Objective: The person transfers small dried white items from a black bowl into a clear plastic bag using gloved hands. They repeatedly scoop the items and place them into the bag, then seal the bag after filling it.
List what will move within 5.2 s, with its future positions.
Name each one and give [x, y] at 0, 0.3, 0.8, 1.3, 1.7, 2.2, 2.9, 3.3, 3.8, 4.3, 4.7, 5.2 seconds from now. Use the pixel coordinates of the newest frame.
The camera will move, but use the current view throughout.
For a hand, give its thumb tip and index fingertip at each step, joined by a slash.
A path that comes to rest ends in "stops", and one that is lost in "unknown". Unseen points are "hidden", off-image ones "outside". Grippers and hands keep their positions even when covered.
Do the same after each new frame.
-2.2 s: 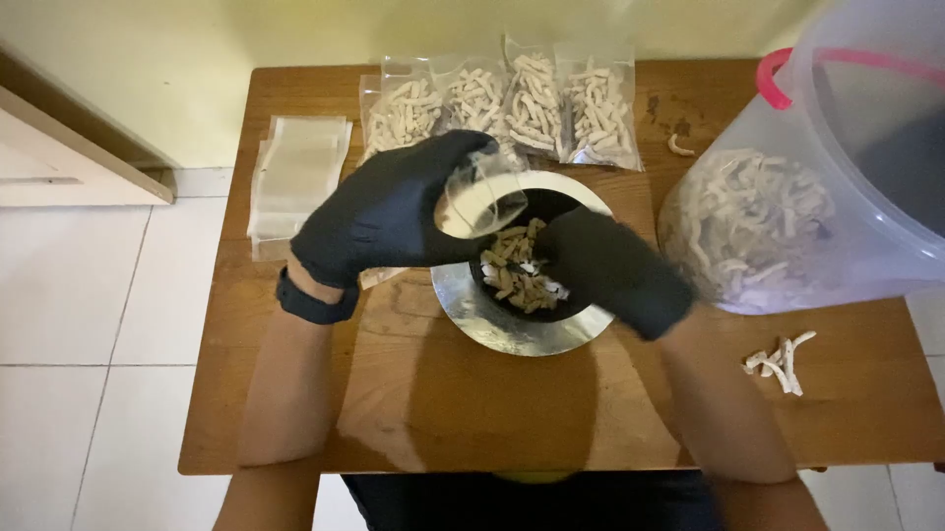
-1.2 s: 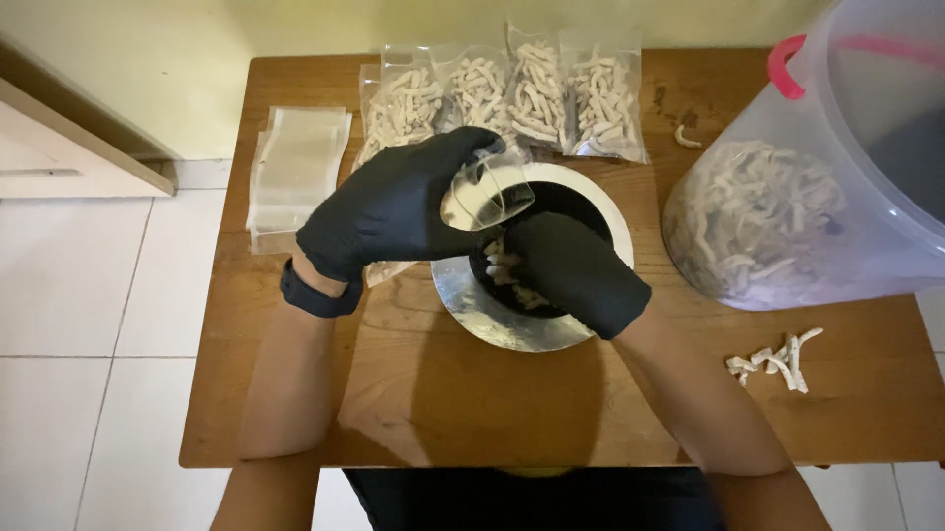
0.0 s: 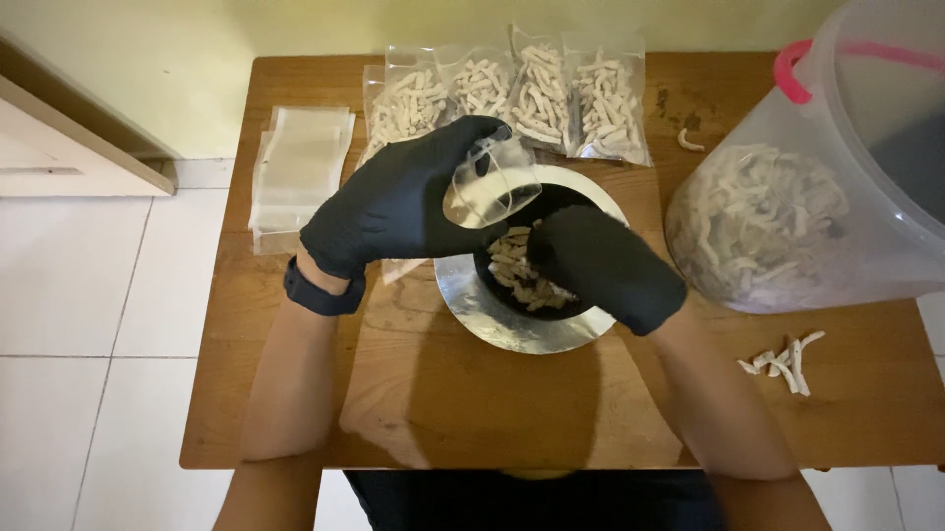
clear plastic bag: [486, 187] [490, 190] [490, 195] [499, 199] [477, 187] [467, 181] [458, 182] [488, 196] [487, 192] [490, 192] [497, 198] [485, 202]
left hand: [509, 228]/[509, 145] [514, 232]/[514, 149] [502, 243]/[510, 145] [511, 243]/[522, 163] [500, 236]/[497, 136] [485, 227]/[490, 135] [483, 226]/[496, 135] [511, 241]/[513, 160] [511, 241]/[513, 150] [513, 242]/[518, 151] [512, 245]/[519, 156] [507, 238]/[513, 165]
right hand: [548, 256]/[549, 271] [494, 263]/[510, 262] [546, 242]/[553, 240] [557, 188]/[539, 155] [522, 253]/[531, 271] [533, 175]/[547, 143] [528, 287]/[522, 278] [553, 246]/[526, 250] [558, 252]/[534, 242] [538, 260]/[529, 253] [542, 176]/[556, 159] [552, 256]/[536, 247]

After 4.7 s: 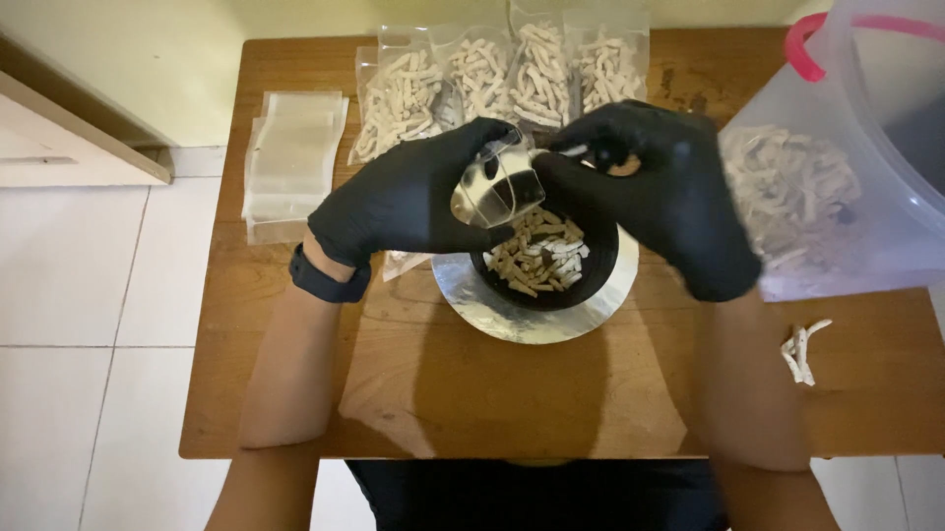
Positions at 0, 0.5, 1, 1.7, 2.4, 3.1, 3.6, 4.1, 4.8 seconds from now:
clear plastic bag: [493, 186] [480, 191] [476, 184] [478, 196] [476, 158] [496, 175] [487, 172] stops
left hand: [509, 235]/[516, 142] [503, 228]/[509, 151] [507, 226]/[512, 121] [495, 240]/[525, 108] [485, 224]/[467, 132] [500, 238]/[506, 132] [492, 234]/[491, 126] stops
right hand: [539, 163]/[553, 145] [551, 246]/[535, 237] [521, 259]/[520, 269] [506, 242]/[482, 221] [526, 260]/[534, 263] [562, 149]/[555, 116] [500, 250]/[496, 263] [496, 250]/[481, 254] [493, 249]/[461, 239]

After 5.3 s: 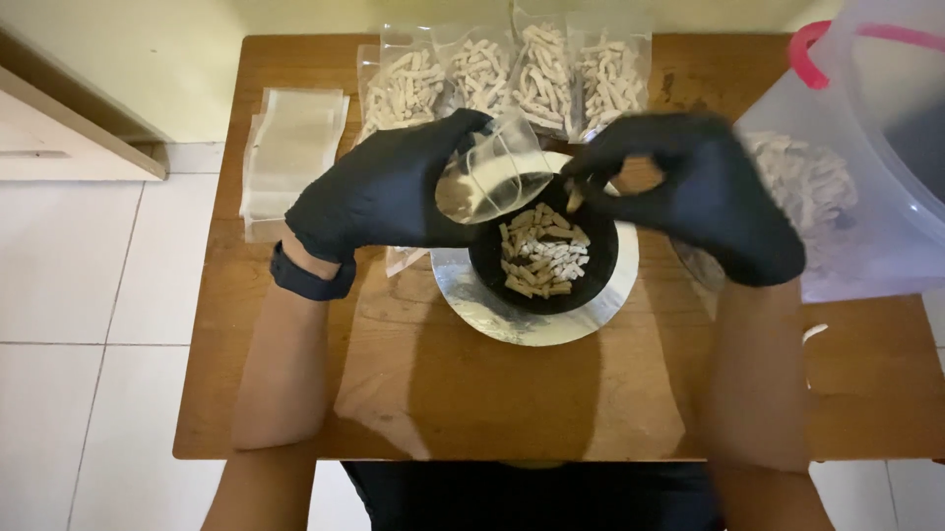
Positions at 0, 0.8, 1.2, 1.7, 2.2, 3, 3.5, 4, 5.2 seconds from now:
clear plastic bag: [489, 174] [490, 163] [493, 166] [503, 174] [493, 180] [496, 183] [470, 201] [453, 225] [448, 227]
left hand: [490, 237]/[494, 141] [502, 236]/[499, 98] [503, 238]/[491, 95] [533, 220]/[513, 87] [517, 232]/[507, 111] [511, 243]/[508, 126] [492, 251]/[485, 125] [479, 270]/[458, 156] [480, 277]/[456, 169]
right hand: [569, 195]/[563, 173] [497, 244]/[504, 198] [485, 237]/[492, 196] [485, 252]/[490, 225] [576, 156]/[597, 115] [489, 236]/[493, 198] [532, 200]/[532, 173] [552, 246]/[548, 213] [540, 252]/[539, 218]

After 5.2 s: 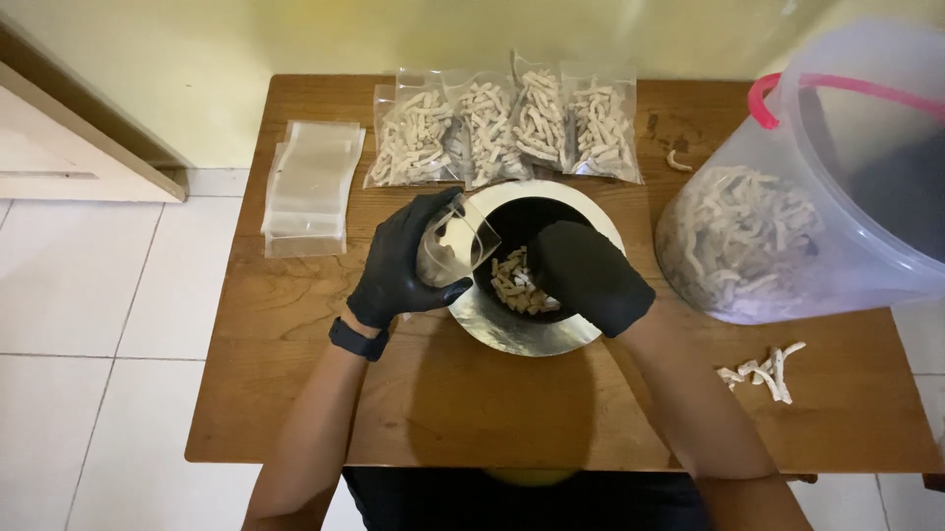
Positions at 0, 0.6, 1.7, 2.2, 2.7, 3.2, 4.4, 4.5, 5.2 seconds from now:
right hand: [535, 272]/[534, 242] [471, 246]/[467, 209] [523, 259]/[532, 239] [509, 252]/[515, 220] [522, 259]/[532, 234] [492, 270]/[506, 221] [507, 234]/[521, 203] [483, 257]/[486, 218] [516, 240]/[520, 213]

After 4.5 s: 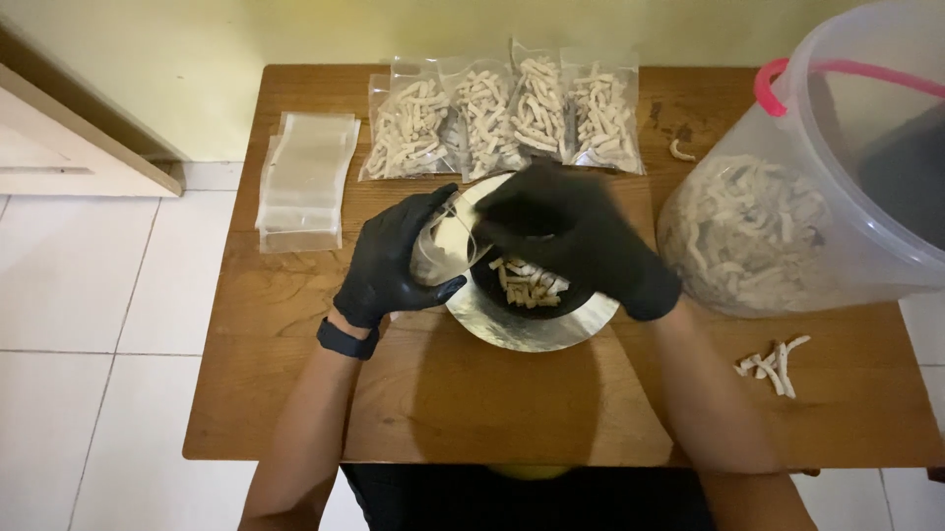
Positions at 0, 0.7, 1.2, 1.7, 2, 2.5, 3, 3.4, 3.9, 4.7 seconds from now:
right hand: [476, 253]/[478, 212] [512, 234]/[515, 206] [540, 247]/[536, 225] [505, 260]/[513, 224] [509, 228]/[516, 194] [521, 253]/[526, 229] [523, 261]/[523, 225] [493, 262]/[497, 232] [483, 259]/[490, 220] [508, 242]/[520, 214]

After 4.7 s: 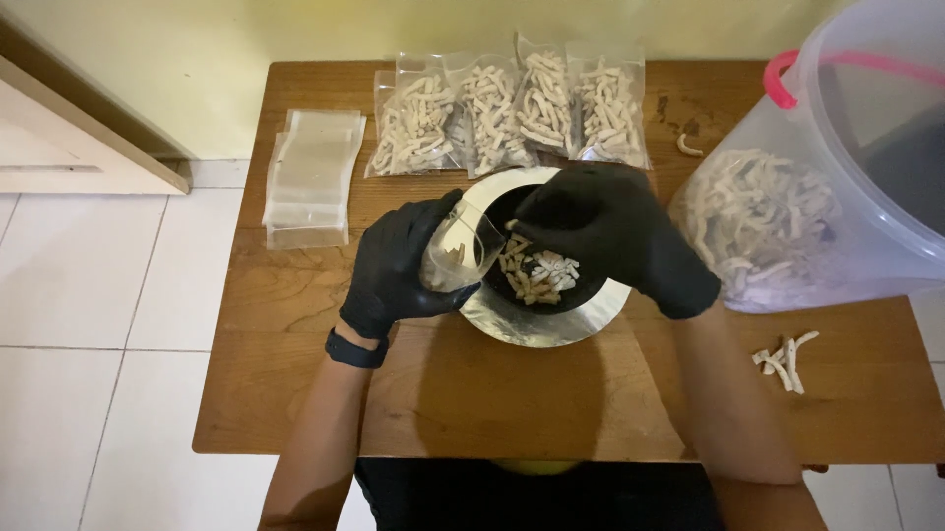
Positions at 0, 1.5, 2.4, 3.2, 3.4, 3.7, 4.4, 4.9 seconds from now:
clear plastic bag: [458, 251] [455, 252] [429, 233] [450, 252] [449, 248] [441, 256] [442, 241] [431, 244]
left hand: [482, 286]/[458, 200] [485, 290]/[461, 199] [461, 257]/[425, 175] [481, 274]/[454, 196] [481, 275]/[452, 195] [465, 312]/[448, 207] [457, 307]/[431, 176] [455, 277]/[434, 190]
right hand: [517, 238]/[529, 210] [481, 262]/[475, 219] [506, 256]/[520, 217] [473, 261]/[477, 220] [491, 287]/[474, 242] [492, 290]/[479, 276] [455, 287]/[489, 286] [534, 242]/[525, 204]

